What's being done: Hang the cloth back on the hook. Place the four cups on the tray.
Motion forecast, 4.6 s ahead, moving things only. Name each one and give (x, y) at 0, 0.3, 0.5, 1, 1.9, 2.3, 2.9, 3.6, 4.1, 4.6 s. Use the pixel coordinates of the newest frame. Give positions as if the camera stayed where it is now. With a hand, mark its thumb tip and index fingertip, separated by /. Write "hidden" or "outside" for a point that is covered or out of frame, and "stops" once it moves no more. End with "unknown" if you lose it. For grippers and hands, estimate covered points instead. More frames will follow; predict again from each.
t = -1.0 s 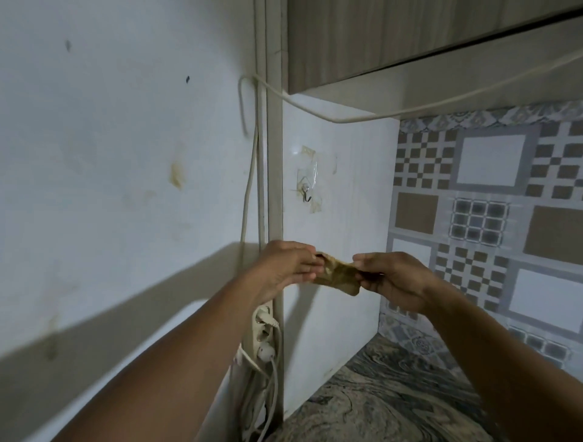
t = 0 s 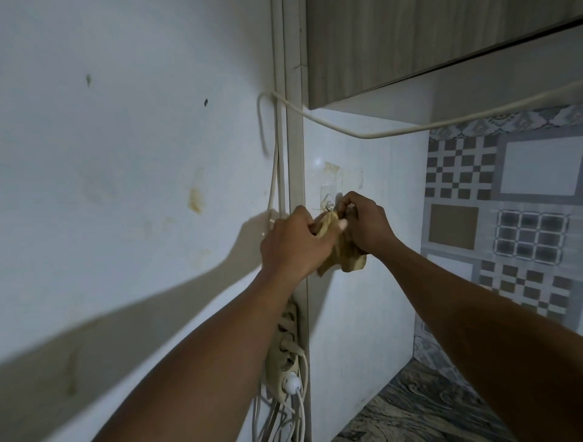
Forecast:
left hand: (342, 219)/(316, 228) (305, 207)/(302, 204) (306, 217)/(304, 216) (326, 276)/(321, 278) outside outside outside outside outside outside
right hand: (357, 210)/(342, 215) (357, 199)/(340, 201) (356, 212)/(337, 216) (371, 269)/(356, 265) outside outside outside outside outside outside

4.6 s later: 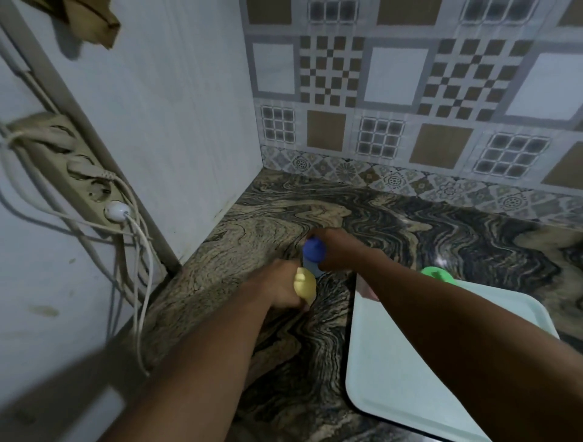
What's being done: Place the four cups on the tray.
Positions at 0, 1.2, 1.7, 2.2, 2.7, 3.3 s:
yellow lidded cup: (304, 287) (508, 301) (501, 299) (513, 311) stops
blue lidded cup: (312, 255) (542, 306) (540, 303) (564, 323) stops
pale green tray: (446, 357) (446, 357) (446, 357) (458, 353) (450, 330) (435, 244)
left hand: (309, 311)/(300, 277) (497, 311)/(493, 276) (485, 314)/(487, 262) (451, 426)/(445, 355) (417, 392)/(419, 354) (407, 274)/(411, 255)
right hand: (320, 266)/(311, 237) (546, 325)/(538, 287) (529, 320)/(535, 274) (484, 410)/(484, 368) (465, 419)/(473, 379) (440, 284)/(446, 267)

